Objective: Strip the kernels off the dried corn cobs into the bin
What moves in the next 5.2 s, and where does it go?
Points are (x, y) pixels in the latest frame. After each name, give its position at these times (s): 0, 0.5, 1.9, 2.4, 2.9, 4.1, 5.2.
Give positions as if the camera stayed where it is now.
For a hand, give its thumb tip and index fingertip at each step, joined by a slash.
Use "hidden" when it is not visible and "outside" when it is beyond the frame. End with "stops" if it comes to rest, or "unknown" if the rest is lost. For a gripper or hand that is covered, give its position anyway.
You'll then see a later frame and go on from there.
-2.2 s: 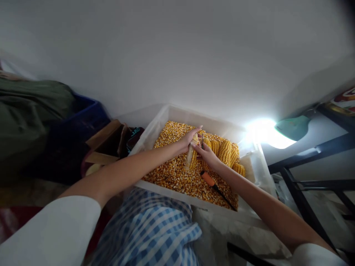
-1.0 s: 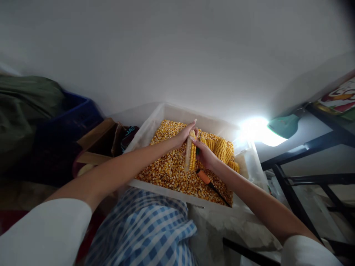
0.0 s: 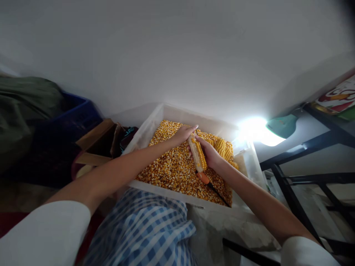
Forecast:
partly stripped corn cob: (197, 154) (197, 154) (198, 151) (182, 141) (184, 146) (185, 148) (183, 146)
thin metal pick tool: (197, 134) (197, 134) (205, 130) (194, 140) (192, 141) (190, 143) (191, 147)
left hand: (197, 126)/(194, 137) (198, 126)/(192, 136) (203, 113)/(198, 127) (196, 132)/(190, 132) (196, 130)/(191, 134) (197, 135)/(191, 139) (189, 131)/(182, 134)
right hand: (196, 136)/(188, 143) (195, 138)/(188, 143) (201, 134)/(194, 136) (195, 145)/(197, 147) (196, 143)/(195, 147) (194, 146)/(194, 151) (193, 149)/(197, 154)

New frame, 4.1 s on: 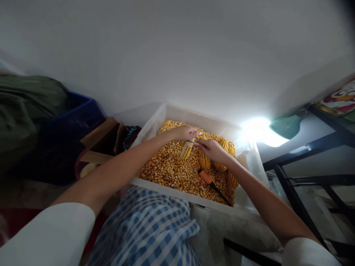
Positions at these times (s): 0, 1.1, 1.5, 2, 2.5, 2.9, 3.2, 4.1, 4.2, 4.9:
left hand: (200, 135)/(193, 139) (192, 130)/(184, 134) (192, 130)/(184, 133) (192, 129)/(185, 133) (193, 130)/(186, 134) (197, 131)/(190, 135) (200, 134)/(193, 137) (197, 131)/(191, 135) (196, 131)/(190, 135) (192, 129)/(188, 133)
right hand: (197, 146)/(197, 151) (196, 148)/(199, 153) (196, 148)/(200, 153) (196, 149)/(196, 149) (198, 151)/(199, 153) (199, 153)/(197, 155) (199, 153)/(201, 155) (199, 151)/(202, 154) (197, 151)/(200, 154) (195, 152)/(197, 154)

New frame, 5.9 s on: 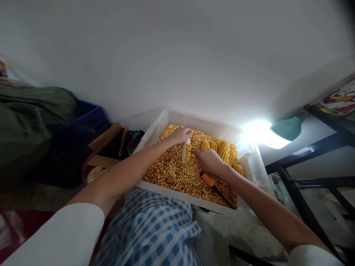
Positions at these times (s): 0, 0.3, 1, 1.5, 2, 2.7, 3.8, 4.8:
thin metal pick tool: (194, 153) (193, 154) (196, 155) (200, 148) (198, 149) stops
left hand: (193, 132)/(188, 137) (196, 134)/(191, 137) (199, 136)/(193, 138) (196, 142)/(193, 135) (194, 150)/(193, 137) (194, 150)/(193, 139) (192, 145)/(193, 139) (194, 145)/(193, 139)
right hand: (198, 156)/(199, 158) (199, 158)/(197, 159) (198, 157)/(200, 159) (200, 150)/(205, 154) (199, 150)/(202, 154) stops

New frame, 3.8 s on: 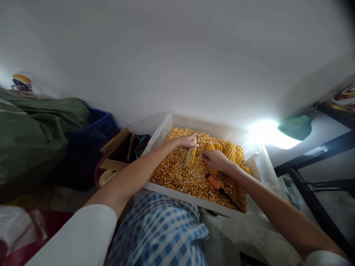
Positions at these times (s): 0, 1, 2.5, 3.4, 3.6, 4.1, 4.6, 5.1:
thin metal pick tool: (201, 154) (202, 152) (199, 154) (208, 155) (208, 155) (204, 156) (202, 156) (201, 156)
left hand: (198, 147)/(198, 141) (199, 147)/(198, 141) (201, 149)/(201, 143) (203, 153)/(205, 148) (199, 155)/(202, 143) (201, 151)/(201, 142) (201, 147)/(199, 142) (201, 146)/(199, 141)

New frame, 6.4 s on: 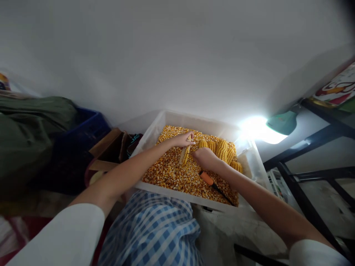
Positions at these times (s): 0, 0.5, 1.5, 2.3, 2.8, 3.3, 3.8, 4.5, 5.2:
partly stripped corn cob: (185, 152) (187, 153) (185, 152) (186, 154) (187, 154) (185, 152) (185, 152) (192, 140) (192, 142)
thin metal pick tool: (191, 154) (197, 153) (193, 153) (193, 153) (196, 151) (199, 154) (199, 154) (199, 145) (198, 146)
left hand: (195, 144)/(193, 140) (196, 148)/(196, 143) (193, 145)/(191, 140) (193, 146)/(193, 141) (194, 148)/(195, 143) (189, 155)/(193, 140) (185, 156)/(194, 139) (193, 145)/(195, 129) (192, 146)/(194, 131)
right hand: (195, 156)/(198, 159) (195, 155)/(195, 158) (193, 154)/(197, 157) (194, 155)/(196, 157) (194, 154)/(195, 156) (197, 156)/(198, 159) (197, 157)/(198, 160) (191, 154)/(193, 147) (190, 156)/(191, 147)

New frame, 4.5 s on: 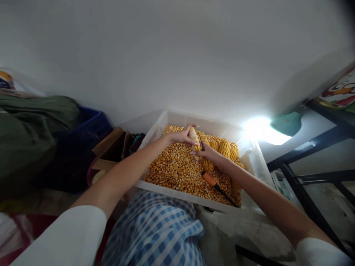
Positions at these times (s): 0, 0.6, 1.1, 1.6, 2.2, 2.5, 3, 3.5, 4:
partly stripped corn cob: (195, 140) (194, 142) (194, 141) (194, 139) (189, 142) (187, 144) stops
thin metal pick tool: (201, 145) (201, 146) (200, 146) (202, 144) (200, 143) (193, 152) stops
left hand: (196, 145)/(197, 129) (195, 146)/(197, 131) (196, 147)/(197, 132) (198, 145)/(197, 130) (196, 134)/(193, 129) (194, 136)/(192, 131) (194, 138)/(192, 130) stops
right hand: (193, 154)/(196, 147) (193, 156)/(194, 147) (192, 157)/(194, 148) (192, 155)/(197, 147) (198, 147)/(201, 151) (195, 154)/(197, 157) (196, 153)/(200, 157) (196, 154)/(200, 158) (196, 156)/(198, 159)

